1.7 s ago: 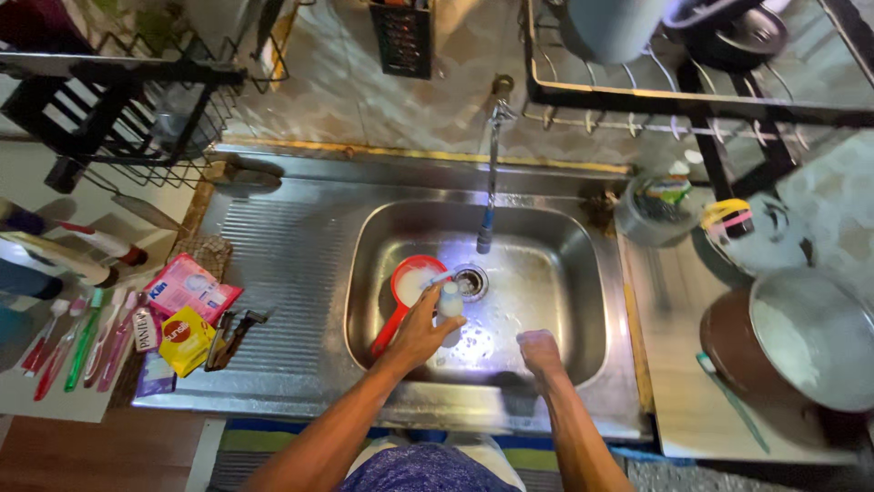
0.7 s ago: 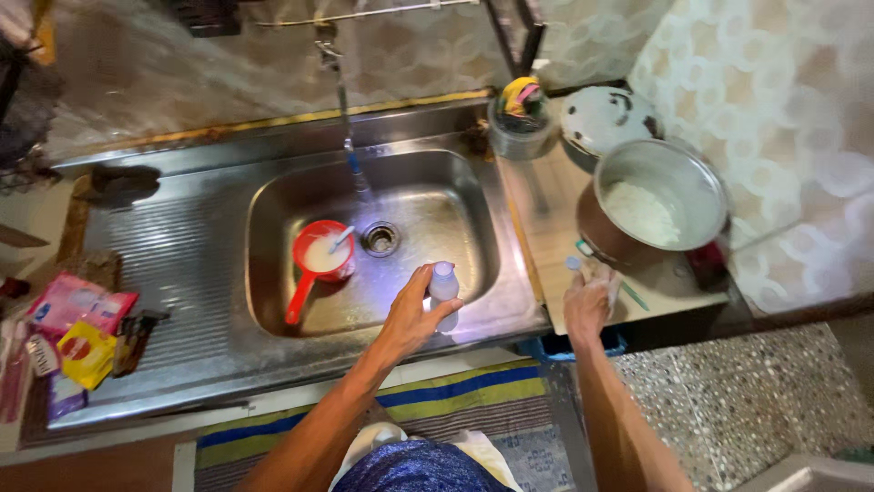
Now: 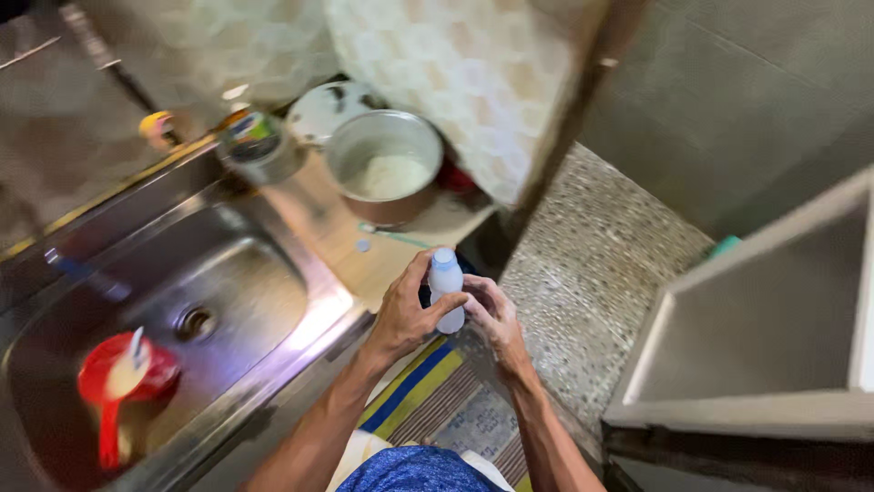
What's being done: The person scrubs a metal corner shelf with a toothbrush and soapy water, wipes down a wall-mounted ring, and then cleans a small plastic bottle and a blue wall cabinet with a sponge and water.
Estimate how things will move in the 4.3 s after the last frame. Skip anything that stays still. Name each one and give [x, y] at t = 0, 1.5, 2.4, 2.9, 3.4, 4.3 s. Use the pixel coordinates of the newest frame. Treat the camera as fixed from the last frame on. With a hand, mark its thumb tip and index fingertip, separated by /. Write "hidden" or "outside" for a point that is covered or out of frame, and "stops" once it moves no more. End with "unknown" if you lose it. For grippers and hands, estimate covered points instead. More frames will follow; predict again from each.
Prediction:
small clear plastic bottle: [447, 288] outside outside outside outside outside
left hand: [465, 296]/[445, 252] outside outside outside outside outside
right hand: [464, 299]/[459, 281] outside outside outside outside outside

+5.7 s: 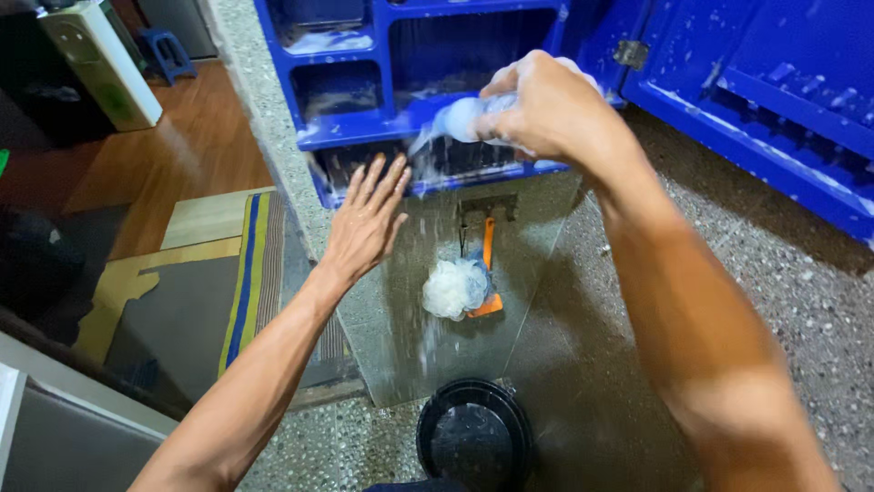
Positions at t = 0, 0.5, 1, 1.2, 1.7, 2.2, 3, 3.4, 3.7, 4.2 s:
small clear plastic bottle: [485, 118] [517, 135] [513, 151] [523, 159] [468, 281] [462, 355] [498, 477] [512, 491] outside outside
metal tap knob with blue center: outside outside outside outside outside outside outside outside [593, 484] [581, 485]
left hand: [406, 215]/[407, 169] [403, 221]/[416, 185] [415, 217]/[413, 224] [429, 232]/[422, 248] [467, 262]/[487, 274] [477, 359]/[472, 332] outside/[509, 458] outside/[520, 473] outside/[544, 481] outside/[549, 482]
right hand: [482, 137]/[489, 106] [501, 153]/[519, 120] [507, 166]/[527, 140] [514, 176]/[529, 157] [467, 298]/[488, 267] [458, 405]/[478, 393] outside [581, 480]/[614, 483] [575, 486]/[592, 469] outside

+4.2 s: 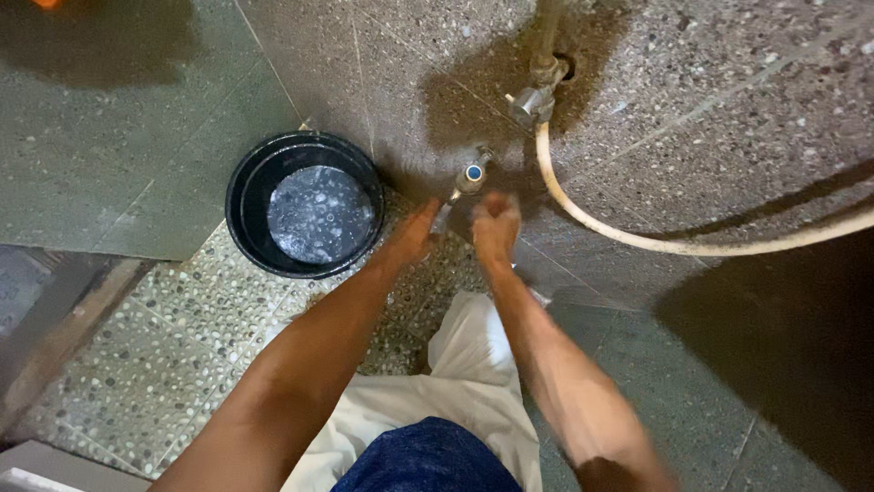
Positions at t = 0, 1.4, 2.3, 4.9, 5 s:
small clear plastic bottle: [440, 223] [438, 222] [392, 241] hidden hidden
left hand: [441, 230]/[441, 202] [432, 207]/[444, 199] [399, 246]/[389, 209] unknown
right hand: [478, 210]/[486, 201] [467, 217]/[490, 186] [483, 184]/[464, 197] unknown

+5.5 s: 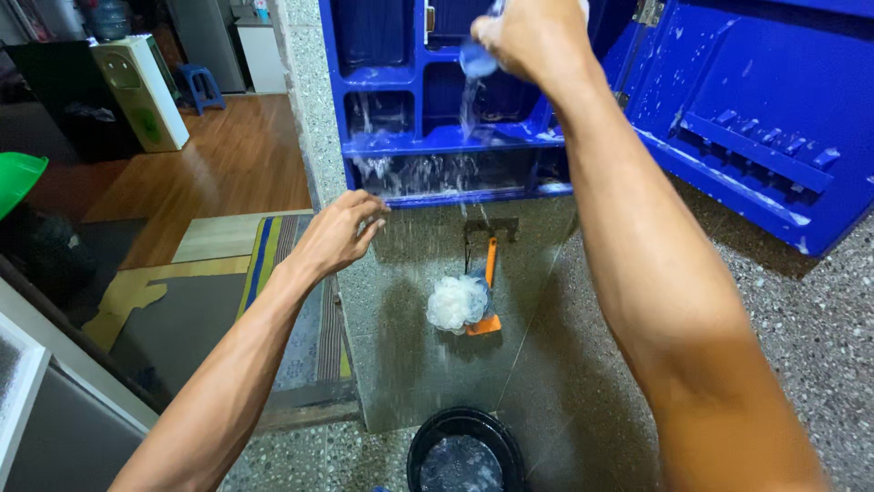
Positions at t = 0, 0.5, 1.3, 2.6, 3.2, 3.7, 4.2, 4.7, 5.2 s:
small clear plastic bottle: [486, 45] [491, 52] [501, 344] outside outside outside outside stops
left hand: [380, 225]/[384, 211] [382, 253]/[386, 244] [445, 359]/[445, 368] outside/[499, 473] outside outside outside outside outside
right hand: [471, 29]/[503, 25] [500, 48]/[522, 40] [496, 344]/[521, 344] outside outside outside outside outside outside

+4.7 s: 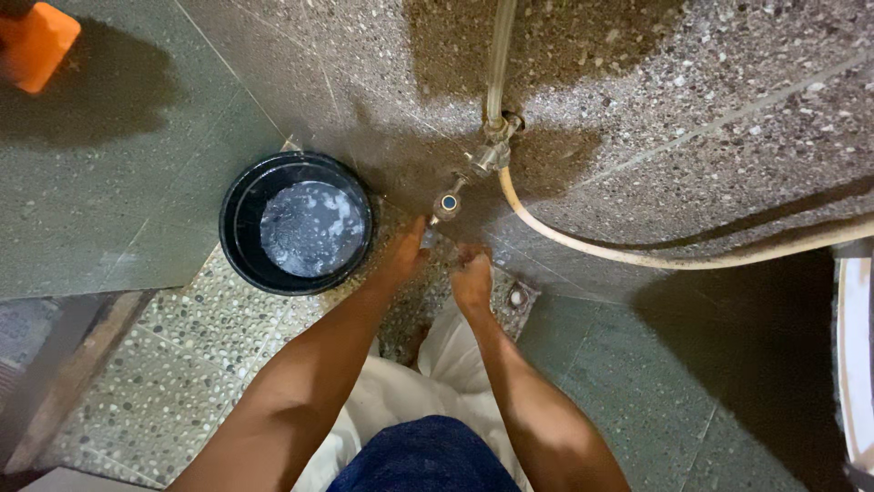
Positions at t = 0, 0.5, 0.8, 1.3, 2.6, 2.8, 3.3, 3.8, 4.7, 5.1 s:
small clear plastic bottle: [427, 241] [428, 239] [428, 240] [428, 240] [305, 293] [264, 295] outside hidden hidden hidden
left hand: [432, 242]/[415, 222] [430, 239]/[416, 224] [429, 238]/[417, 226] [426, 234]/[417, 227] [330, 292]/[283, 241] [269, 302]/[198, 246] outside unknown
right hand: [458, 256]/[461, 249] [462, 271]/[462, 252] [464, 265]/[462, 253] [460, 246]/[470, 223] [400, 268]/[398, 269] [337, 318]/[328, 258] outside unknown

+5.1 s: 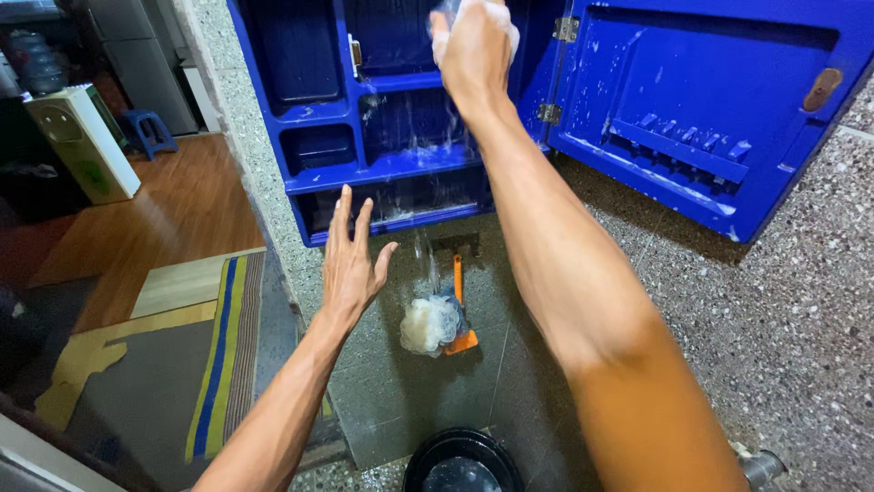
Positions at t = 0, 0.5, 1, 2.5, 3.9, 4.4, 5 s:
small clear plastic bottle: [452, 16] [478, 43] [429, 113] [485, 288] outside outside outside
left hand: [394, 246]/[367, 200] [405, 281]/[396, 266] [416, 277]/[411, 270] [360, 243]/[359, 235] outside/[452, 471] outside outside
right hand: [430, 16]/[458, 5] [471, 29]/[498, 23] [415, 120]/[441, 90] [478, 288]/[503, 276] outside outside outside

